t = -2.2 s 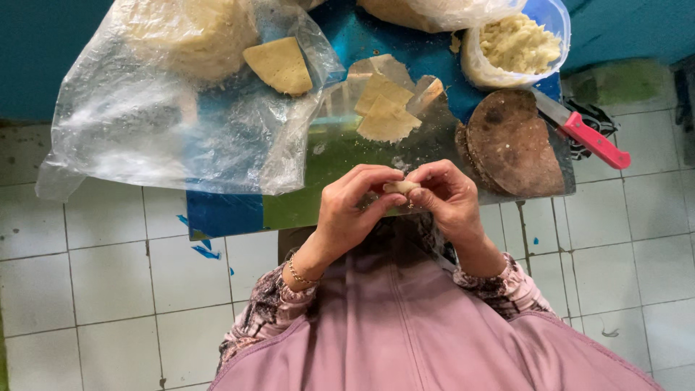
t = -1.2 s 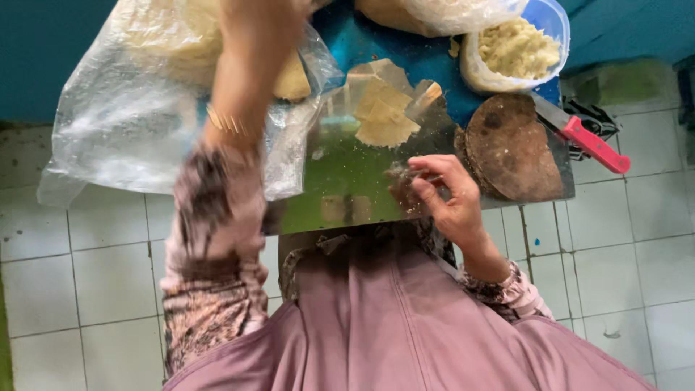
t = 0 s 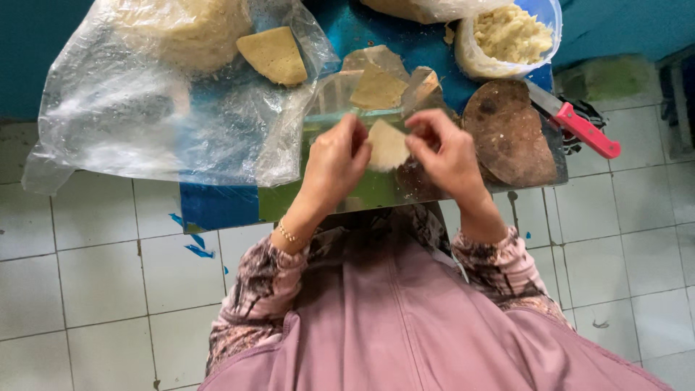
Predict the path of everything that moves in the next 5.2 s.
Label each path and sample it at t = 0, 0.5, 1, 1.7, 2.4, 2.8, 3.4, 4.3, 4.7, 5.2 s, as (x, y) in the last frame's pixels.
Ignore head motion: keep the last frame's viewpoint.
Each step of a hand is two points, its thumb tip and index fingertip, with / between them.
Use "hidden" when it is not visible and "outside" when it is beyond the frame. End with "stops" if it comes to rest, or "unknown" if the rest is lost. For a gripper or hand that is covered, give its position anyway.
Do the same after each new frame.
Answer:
white plastic spoon: hidden hidden hidden hidden hidden hidden (418, 147) (407, 152) (408, 154) (408, 158)
left hand: (369, 144)/(362, 136) (370, 181)/(374, 170) (360, 183)/(364, 175) (363, 186)/(367, 175) (374, 195)/(375, 174) (371, 190)/(372, 176) (388, 182)/(404, 150) (386, 153)/(386, 149) (381, 158)/(380, 152) (397, 161)/(398, 153)
right hand: (408, 140)/(410, 126) (423, 149)/(407, 125) (393, 184)/(392, 136) (463, 109)/(487, 78) unknown

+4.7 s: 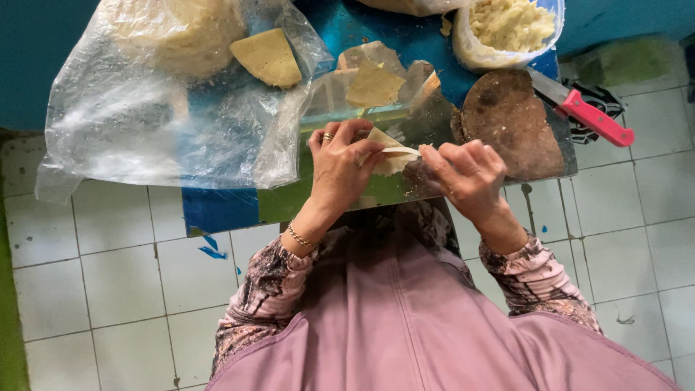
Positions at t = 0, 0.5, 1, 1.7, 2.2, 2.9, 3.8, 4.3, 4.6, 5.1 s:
white plastic spoon: (407, 151) (407, 155) (408, 153) (405, 155) (413, 150) (398, 156) (408, 162) (442, 117) hidden hidden
left hand: (381, 156)/(380, 150) (397, 159)/(398, 150) (393, 156)/(398, 150) (383, 161)/(384, 153) (377, 161)/(382, 149) (358, 166)/(352, 162) (355, 166)/(352, 158) (359, 165)/(358, 157) (363, 169)/(355, 161) (366, 170)/(361, 169)
right hand: (427, 162)/(424, 147) (428, 164)/(418, 151) (427, 163)/(416, 149) (431, 167)/(419, 150) (437, 161)/(433, 147) (421, 171)/(421, 151) (434, 175)/(425, 162) (476, 125)/(468, 113) unknown

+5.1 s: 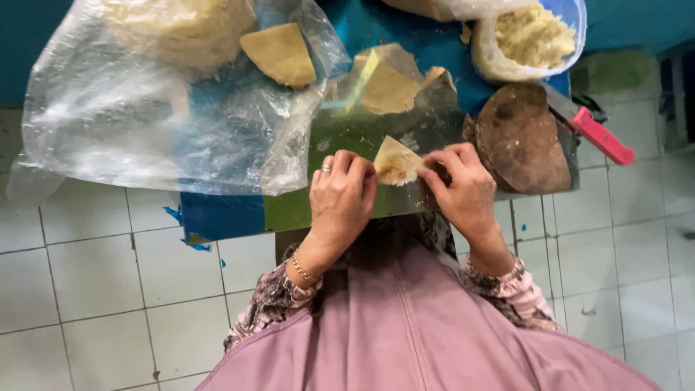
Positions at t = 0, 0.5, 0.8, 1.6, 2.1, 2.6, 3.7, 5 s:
left hand: (372, 176)/(368, 175) (381, 186)/(381, 169) (379, 184)/(383, 172) (382, 183)/(384, 175) (381, 166)/(380, 163) (382, 175)/(381, 171) (389, 187)/(392, 184) (380, 186)/(386, 177)
right hand: (422, 168)/(430, 160) (412, 177)/(418, 164) (416, 173)/(428, 154) (406, 179)/(411, 171) (393, 176)/(394, 167) (394, 175)/(397, 168) (410, 178)/(411, 172) (400, 182)/(400, 176)

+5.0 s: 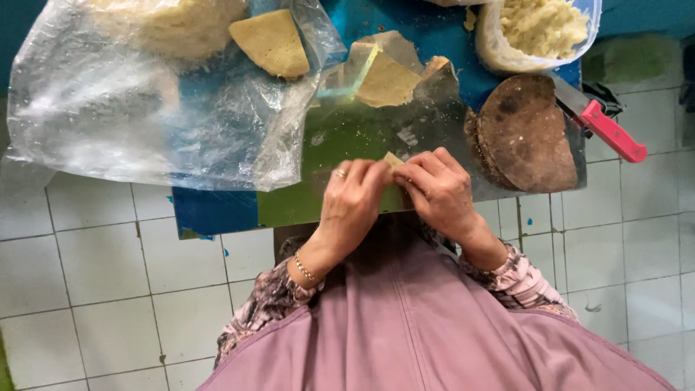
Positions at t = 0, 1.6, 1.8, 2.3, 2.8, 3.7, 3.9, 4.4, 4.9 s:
left hand: (378, 180)/(385, 170) (373, 159)/(378, 149) (379, 156)/(380, 138) (360, 118)/(368, 101) (366, 115)/(380, 92) (368, 131)/(382, 96) (364, 130)/(380, 99) (365, 81)/(357, 77) (366, 84)/(362, 81)
right hand: (399, 175)/(399, 169) outside outside (513, 54)/(520, 43) (440, 50)/(421, 44) (547, 14)/(537, 3) outside outside outside

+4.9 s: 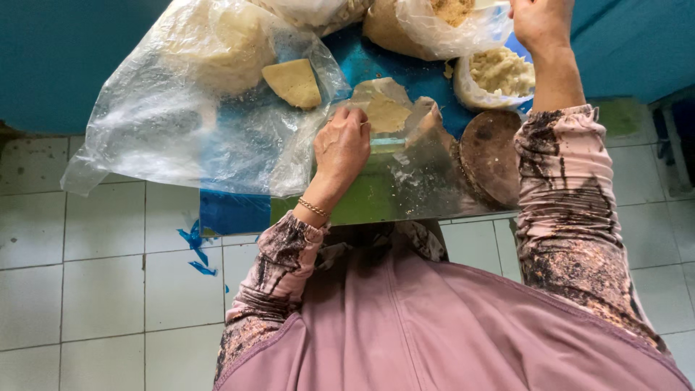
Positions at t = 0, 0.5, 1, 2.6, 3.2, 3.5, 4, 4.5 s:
triangular pastry wrapper: (386, 114) (386, 114) (386, 114) (386, 114) (386, 111) (386, 111) (381, 111) (374, 105)
white plastic spoon: (492, 8) (473, 23) (401, 95) hidden hidden hidden hidden hidden
left hand: (367, 125)/(363, 123) (366, 115)/(364, 114) (381, 115)/(386, 111) (363, 115)/(357, 109) (375, 122)/(370, 111) (376, 122)/(373, 113) (372, 108)/(369, 109) (367, 106)/(369, 105)
right hand: outside/(511, 2) (496, 17)/(489, 20) (413, 84)/(411, 86) (471, 10)/(466, 7) (401, 115)/(411, 103) (396, 103)/(401, 97) (385, 122)/(386, 107) (373, 107)/(376, 97)

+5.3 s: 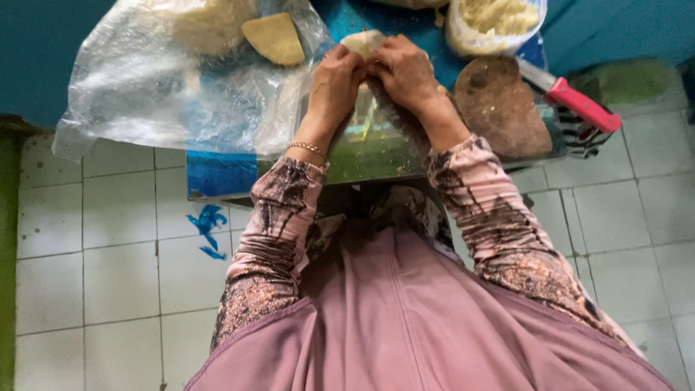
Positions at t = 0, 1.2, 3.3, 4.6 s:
triangular pastry wrapper: (364, 59) (386, 129) hidden hidden
left hand: (366, 69)/(362, 67) (382, 144)/(381, 142) (307, 152)/(303, 138) (275, 38)/(259, 29)
right hand: (370, 68)/(373, 63) (392, 142)/(393, 137) unknown

